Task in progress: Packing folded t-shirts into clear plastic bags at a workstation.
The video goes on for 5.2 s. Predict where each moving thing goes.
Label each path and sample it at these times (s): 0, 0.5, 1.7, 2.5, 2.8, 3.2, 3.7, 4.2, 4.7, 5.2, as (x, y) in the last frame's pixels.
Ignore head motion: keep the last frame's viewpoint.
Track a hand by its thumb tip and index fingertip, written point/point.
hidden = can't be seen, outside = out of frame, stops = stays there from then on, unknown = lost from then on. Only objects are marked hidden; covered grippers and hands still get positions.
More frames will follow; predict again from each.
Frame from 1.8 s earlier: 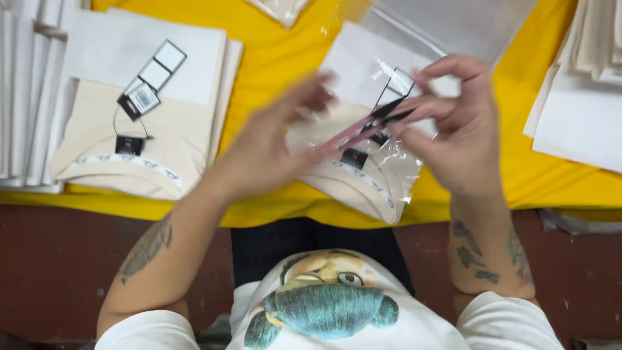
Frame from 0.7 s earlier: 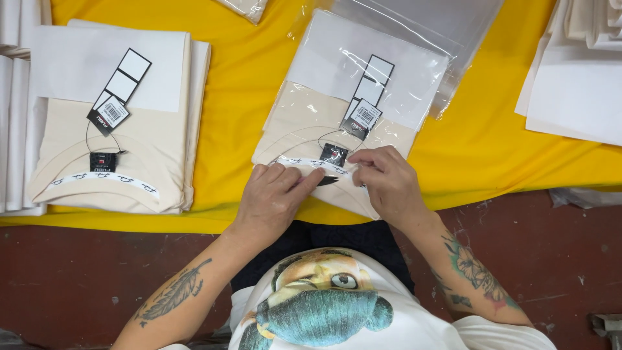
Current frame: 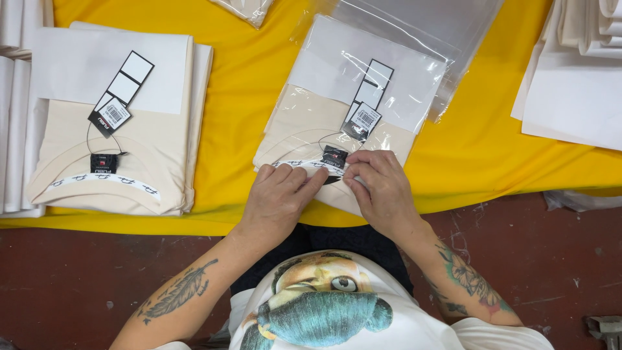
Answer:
pink thread snips: (328, 180) (330, 179) (307, 165) (216, 108) stops
folded cream t-shirt with tags: (350, 117) (350, 117) (350, 117) (352, 121) (365, 111) (393, 114) (414, 93) (422, 89) (413, 103) (389, 112)
clear plastic bag: (371, 82) (371, 82) (371, 82) (368, 88) (369, 110) (389, 129) (402, 112) (404, 102) (399, 118) (376, 129)
left hand: (313, 186)/(322, 174) (312, 187)/(323, 174) (297, 175)/(302, 158) (319, 210)/(338, 202) (328, 192)/(335, 176) (355, 173)/(354, 162) (357, 153)/(341, 121) (309, 169)/(307, 135) (351, 138)/(343, 128) (355, 123)/(326, 108)
right hand: (346, 175)/(347, 176) (348, 174)/(350, 176) (347, 177)/(349, 176) (353, 186)/(355, 182) (333, 216)/(328, 213) (300, 245)/(309, 249) (291, 286)/(285, 272) (293, 186)/(306, 129) (303, 191)/(299, 185) (277, 229)/(281, 230)

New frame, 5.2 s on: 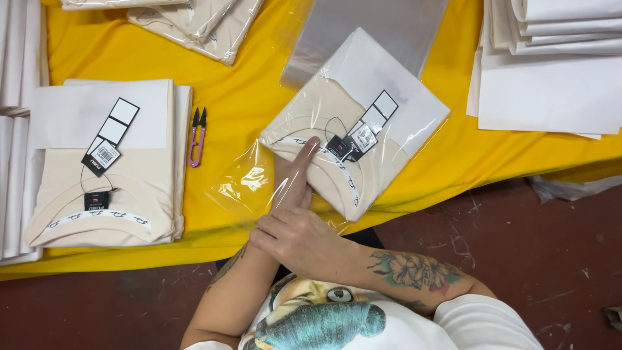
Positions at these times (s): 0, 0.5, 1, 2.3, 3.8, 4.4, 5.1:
folded cream t-shirt with tags: (356, 124) (352, 123) (340, 133) (337, 133) (333, 122) (334, 122) (330, 128)
clear plastic bag: (340, 139) (335, 142) (328, 148) (324, 152) (323, 138) (325, 138) (322, 143)
left hand: (318, 135)/(294, 127) (298, 136)/(291, 133) (289, 199)/(285, 198) (278, 227)/(284, 227) (300, 190)/(300, 174) (317, 199)/(310, 173) (309, 212)/(302, 201)
right hand: (256, 237)/(261, 239) (317, 208)/(332, 159) (347, 185)/(345, 165) (343, 185)/(343, 169) (319, 234)/(329, 189) (328, 220)/(340, 185) (335, 211)/(321, 191)

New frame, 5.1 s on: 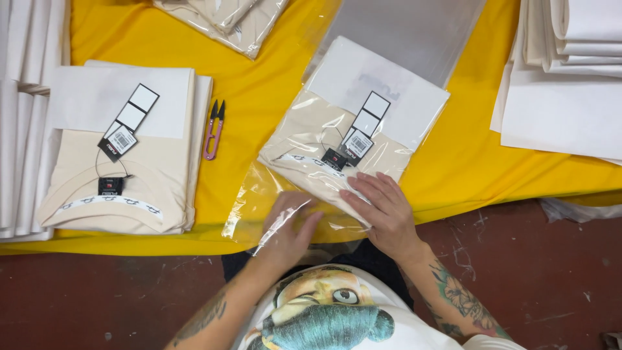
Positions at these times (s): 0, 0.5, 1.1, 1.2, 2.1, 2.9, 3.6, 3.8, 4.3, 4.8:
folded cream t-shirt with tags: (354, 131) (330, 130) (333, 92) stops
clear plastic bag: (342, 146) (315, 143) (341, 113) (341, 110) (334, 121) (334, 120) (329, 123) stops
left hand: (322, 214)/(316, 202) (310, 178)/(306, 169) (296, 169)/(298, 147) (293, 180)/(295, 162) (298, 205)/(298, 205) (300, 204)/(302, 206) (309, 208)/(308, 204) (310, 207)/(309, 208) (292, 208)/(293, 205) (308, 206)/(309, 207)
right hand: (350, 216)/(338, 194) (334, 250)/(320, 234) (361, 218)/(369, 183) (365, 193)/(371, 164) (329, 175)/(328, 140) (329, 178)/(326, 142) (326, 179)/(322, 141) stops

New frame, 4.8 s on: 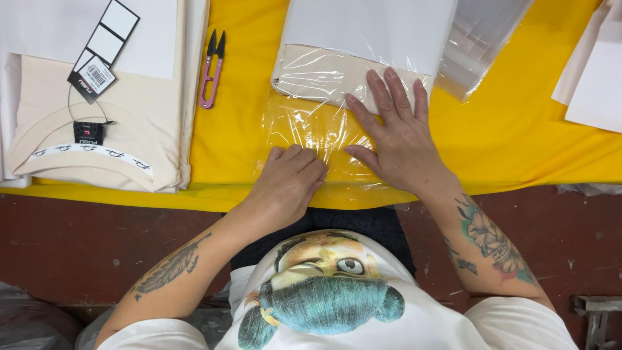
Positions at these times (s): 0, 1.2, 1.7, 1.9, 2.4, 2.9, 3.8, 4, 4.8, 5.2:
clear plastic bag: (356, 82) (359, 86) (364, 73) (361, 79) (364, 71) (359, 77) (375, 54) (374, 49) (371, 42) (369, 38)
left hand: (323, 178)/(323, 178) (235, 200)/(239, 178) (399, 85)/(417, 50) (399, 86)/(418, 50) (324, 92)/(342, 57) (268, 145)/(286, 125) (297, 115)/(308, 109) (295, 95)/(303, 94) (397, 139)/(409, 101) (383, 117)/(384, 68)
right hand: (345, 147)/(344, 98) (417, 185)/(406, 171) (429, 194)/(429, 194) (424, 204)/(438, 195) (406, 191)/(392, 142) (412, 174)/(401, 147) (461, 90)/(450, 108) (459, 82)/(449, 96) (464, 69)/(456, 82) (458, 55)/(453, 73)

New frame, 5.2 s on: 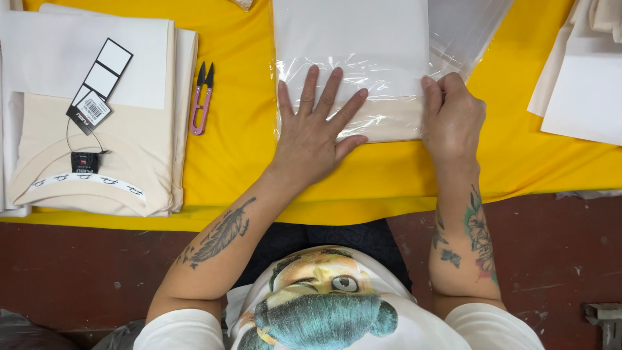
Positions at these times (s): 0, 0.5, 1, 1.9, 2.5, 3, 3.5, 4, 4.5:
folded cream t-shirt with tags: (351, 63) (346, 57) (352, 38) outside outside stops
clear plastic bag: (351, 65) (347, 59) (354, 38) outside outside stops
folded cream t-shirt with tags: (87, 115) (87, 115) (87, 115) (87, 115) (87, 115) (88, 125) (109, 109) (317, 139) (329, 149)
left hand: (366, 139)/(365, 93) (346, 122)/(332, 73) (273, 137)/(302, 90) outside (101, 178)/(58, 154) (81, 215)/(77, 203) (99, 207)/(92, 195) (239, 131)/(234, 118) (350, 52)/(351, 36)
right hand: (435, 78)/(433, 94) (426, 70)/(431, 85) (437, 24)/(443, 56) (357, 12)/outside (259, 35)/(252, 16) (111, 21)/(136, 26) (151, 92)/(166, 77) (379, 120)/(386, 112) (394, 13)/(402, 7)

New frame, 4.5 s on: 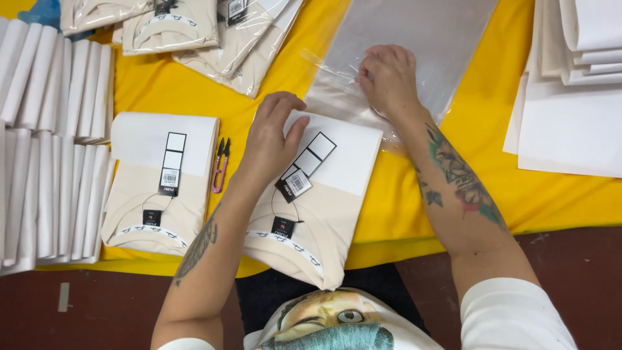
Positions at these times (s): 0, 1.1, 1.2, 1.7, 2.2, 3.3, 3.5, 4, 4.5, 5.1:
folded cream t-shirt with tags: (306, 194) (306, 194) (306, 194) (306, 194) (306, 194) (302, 193) (298, 195) (300, 198) (293, 195) (293, 197)
clear plastic bag: (398, 53) (380, 73) (375, 74) (378, 72) (343, 77) (329, 97) (325, 96) (333, 95) (364, 88) (383, 81)
left hand: (304, 118)/(303, 107) (340, 48)/(342, 57) (348, 48)/(349, 50) (348, 54)/(343, 61) (299, 54)/(293, 32) (252, 115)/(256, 107) (252, 124)/(255, 115) (297, 130)/(310, 111) (340, 129)/(355, 105) (319, 131)/(338, 121)
right hand: (358, 81)/(363, 76) (381, 39)/(376, 53) (365, 50)/(362, 45) (386, 43)/(378, 47) (349, 82)/(346, 87) (365, 154)/(374, 131) (358, 152)/(361, 134) (353, 148)/(361, 121) (340, 136)/(359, 100) (343, 114)/(350, 110)

